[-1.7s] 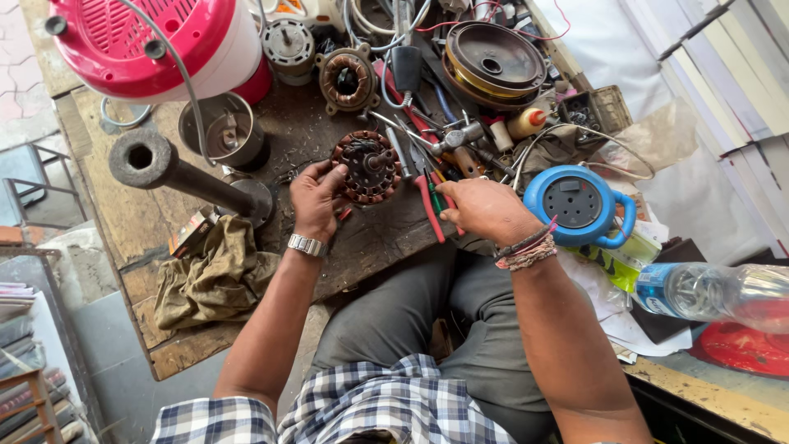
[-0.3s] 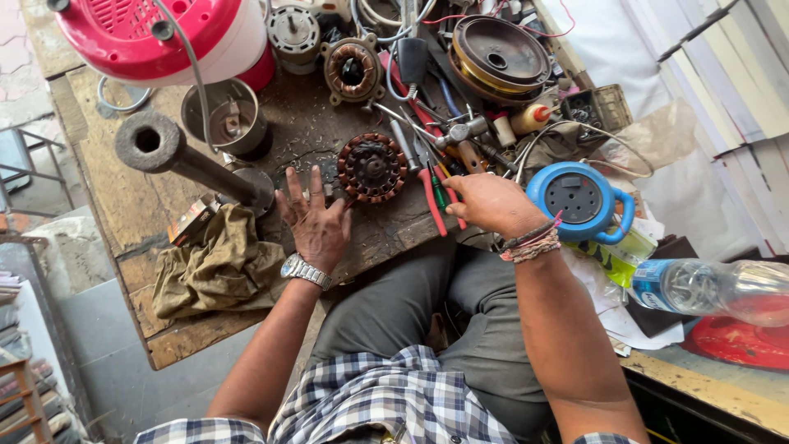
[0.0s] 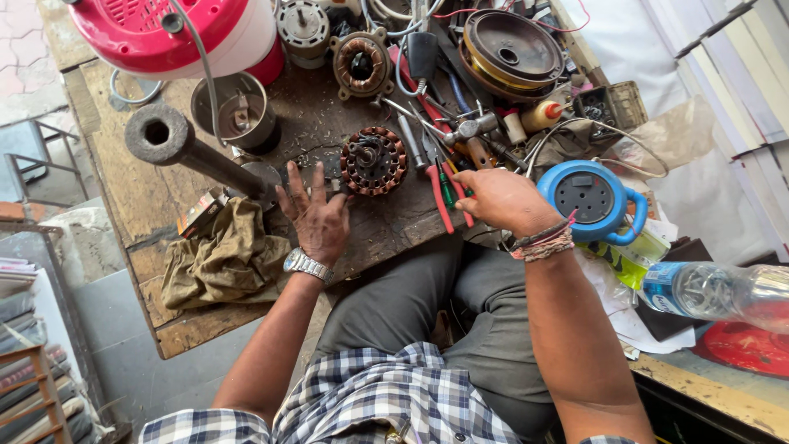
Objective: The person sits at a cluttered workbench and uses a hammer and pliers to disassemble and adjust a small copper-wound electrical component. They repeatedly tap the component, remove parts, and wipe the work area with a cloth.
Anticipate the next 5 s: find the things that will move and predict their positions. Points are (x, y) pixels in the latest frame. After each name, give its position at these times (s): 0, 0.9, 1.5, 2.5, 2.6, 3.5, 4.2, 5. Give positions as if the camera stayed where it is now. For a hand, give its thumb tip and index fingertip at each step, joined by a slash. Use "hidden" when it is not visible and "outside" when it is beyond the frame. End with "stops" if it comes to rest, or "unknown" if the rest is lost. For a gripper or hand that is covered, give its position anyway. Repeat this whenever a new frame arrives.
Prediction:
blue extension cord reel: (584, 201) (584, 201) (584, 201) (584, 201) (584, 201) (597, 201) (700, 209) (700, 209)
grey-brown rag: (563, 146) (563, 146) (563, 146) (563, 146) (563, 146) (563, 146) (562, 163) (593, 160)
white power cord: (592, 122) (592, 122) (592, 122) (592, 122) (592, 122) (592, 122) (592, 122) (612, 150)
left hand: (348, 200)/(342, 207) (313, 166)/(306, 162) (344, 214)/(338, 207) (328, 194)/(328, 181) (344, 199)/(344, 185) (389, 231)/(374, 200) (390, 229)/(372, 198) (393, 230)/(380, 200)
right hand: (458, 206)/(456, 177) (459, 205)/(457, 176) (460, 204)/(458, 176) (477, 192)/(473, 165) (509, 155)/(509, 133) (524, 191)/(531, 181) (537, 175)/(564, 143) (525, 180)/(552, 145)

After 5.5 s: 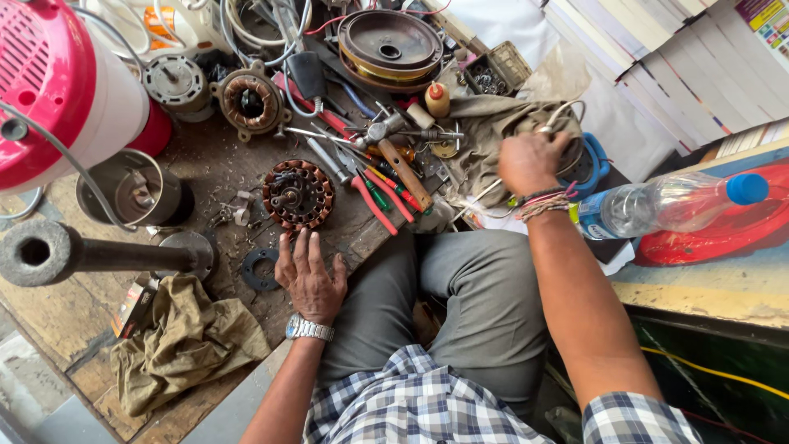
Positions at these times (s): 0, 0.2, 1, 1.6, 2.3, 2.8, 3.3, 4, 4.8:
grey-brown rag: (508, 142) (517, 146) (543, 151) (537, 146) stops
white power cord: (551, 121) (550, 120) (555, 130) (545, 136) stops
wooden-handled hammer: (396, 158) (396, 158) (396, 158) (396, 158) (419, 119) (420, 118) (399, 149) (385, 158) (385, 158)
small oil bottle with red cap: (438, 100) (438, 100) (438, 100) (438, 100) (438, 100) (438, 100) (438, 100) (438, 106) (458, 112)
right hand: (514, 157)/(513, 154) (479, 154)/(495, 139) (517, 149)/(521, 137) (446, 151)/(458, 141) (425, 141)/(440, 122) (419, 145)/(438, 133) (405, 167)/(420, 151) (447, 124)/(453, 80) (467, 124)/(479, 87)

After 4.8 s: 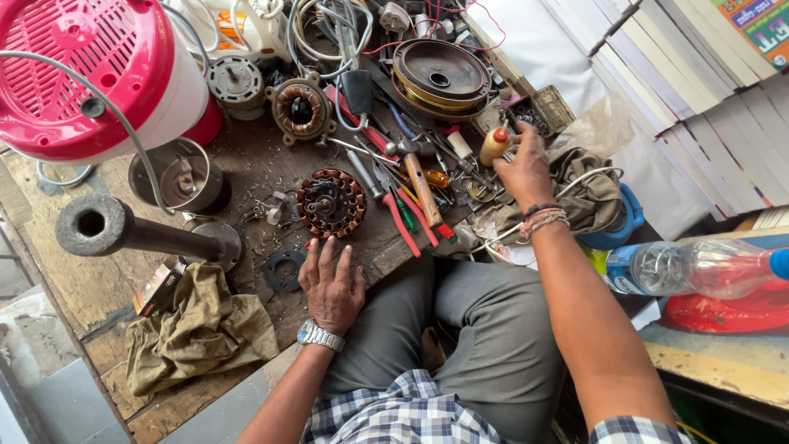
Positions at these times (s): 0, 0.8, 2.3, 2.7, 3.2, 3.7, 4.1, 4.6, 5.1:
wooden-handled hammer: (417, 175) (417, 175) (416, 171) (418, 157) (417, 158) (419, 156) (420, 154) (384, 196) (384, 196)
metal two-jaw bearing puller: hidden hidden hidden hidden hidden (383, 66) (403, 209) (348, 252) (384, 177)
left hand: (356, 271)/(347, 246) (357, 270)/(348, 246) (398, 86)/(381, 72) (395, 68)/(378, 57) (395, 61)/(392, 69) (383, 64)/(389, 80) (399, 217)/(401, 214) (343, 244)/(350, 246) (310, 209)/(302, 194)
right hand: (500, 156)/(518, 123) (414, 138)/(431, 106) (429, 186)/(436, 176) (425, 183)/(427, 171) (423, 188)/(427, 178) (425, 188)/(429, 172) (428, 198)/(426, 175) (352, 259)/(339, 230) (385, 166)/(389, 152)

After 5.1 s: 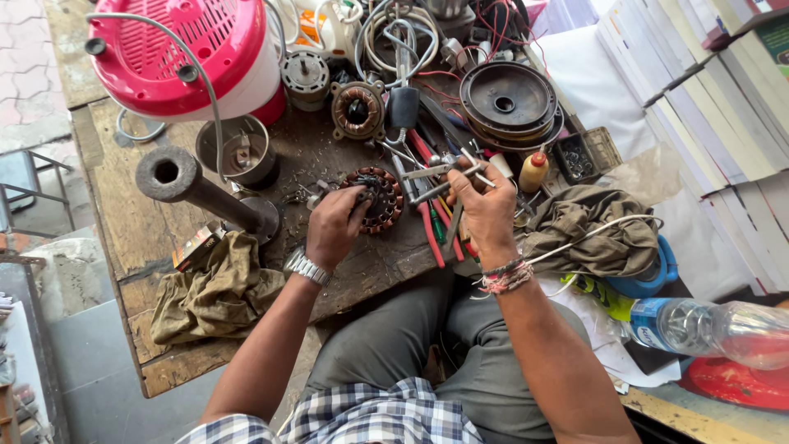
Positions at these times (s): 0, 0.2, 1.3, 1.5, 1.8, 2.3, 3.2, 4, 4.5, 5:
metal two-jaw bearing puller: (446, 184) (448, 169) (415, 166) (411, 160) (395, 158) (397, 153) (432, 163) (451, 154) (459, 157) (468, 130)
left hand: (368, 201)/(364, 185) (388, 194)/(382, 184) (394, 196)/(374, 158) (401, 212)/(379, 155) (406, 215)/(377, 152) (407, 186)/(395, 147) (410, 180)/(411, 155) (432, 225)/(429, 193) (459, 198)/(453, 162) (417, 184)/(390, 99)
right hand: (450, 174)/(456, 162) (445, 173)/(456, 153) (417, 170)/(428, 144) (412, 164)/(423, 137) (393, 154)/(403, 128) (384, 157)/(392, 132) (455, 164)/(452, 150) (480, 144)/(480, 128) (476, 150)/(472, 134) (501, 134)/(500, 120)

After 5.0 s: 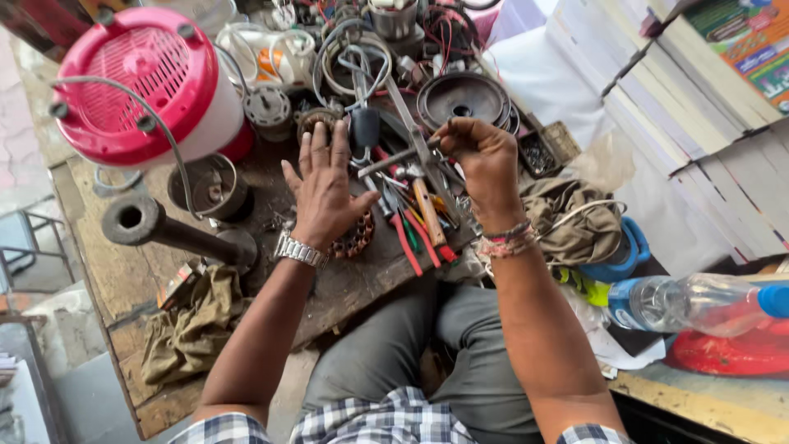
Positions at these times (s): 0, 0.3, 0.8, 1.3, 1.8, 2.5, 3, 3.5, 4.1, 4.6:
metal two-jaw bearing puller: (417, 150) (410, 165) (403, 176) (391, 205) (400, 188) (399, 190) (387, 201) (403, 183) (403, 181) (395, 182)
left hand: (378, 206)/(340, 129) (363, 196)/(300, 130) (410, 266)/(361, 195) (379, 207)/(368, 187) (358, 228)/(307, 177) (333, 217)/(295, 178) (373, 212)/(353, 170) (395, 331)/(411, 339) (421, 367)/(444, 340) (406, 286)/(401, 246)
right hand: (450, 151)/(445, 138) (438, 156)/(436, 140) (427, 163)/(425, 149) (418, 185)/(406, 176) (432, 167)/(429, 153) (430, 169)/(425, 155) (418, 181)/(410, 168) (433, 166)/(431, 155) (438, 161)/(435, 151) (431, 166)/(429, 153)

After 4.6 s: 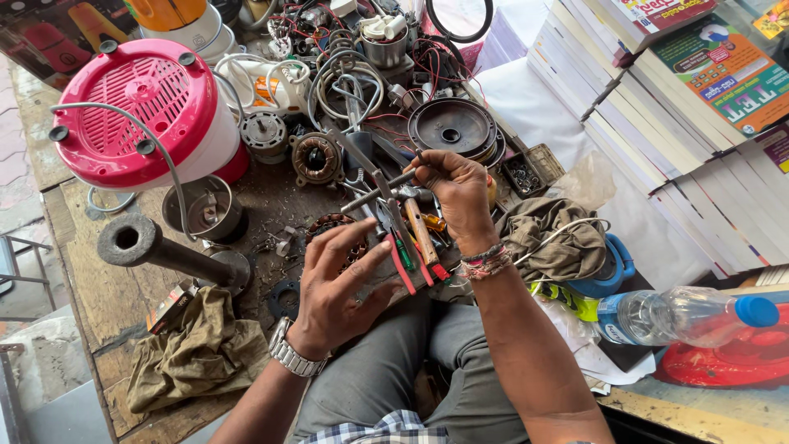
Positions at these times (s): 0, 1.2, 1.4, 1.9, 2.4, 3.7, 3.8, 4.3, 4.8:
metal two-jaw bearing puller: (383, 187) (369, 206) (367, 213) (364, 212) (379, 189) (390, 184) (390, 180) (382, 189) (375, 192)
left hand: (396, 286)/(390, 245) (365, 232)/(353, 202) (363, 229)/(354, 200) (358, 220)/(346, 193) (334, 218)/(296, 192) (412, 417)/(414, 406) (413, 417)/(422, 404) (416, 388)/(428, 364) (415, 376)/(426, 352)
right hand: (417, 171)/(415, 159) (399, 180)/(394, 171) (392, 188)/(386, 178) (391, 190)/(389, 186) (411, 169)/(409, 167) (421, 163)/(422, 158) (422, 163)/(422, 159) (417, 166)/(417, 162) (412, 169)/(412, 166)

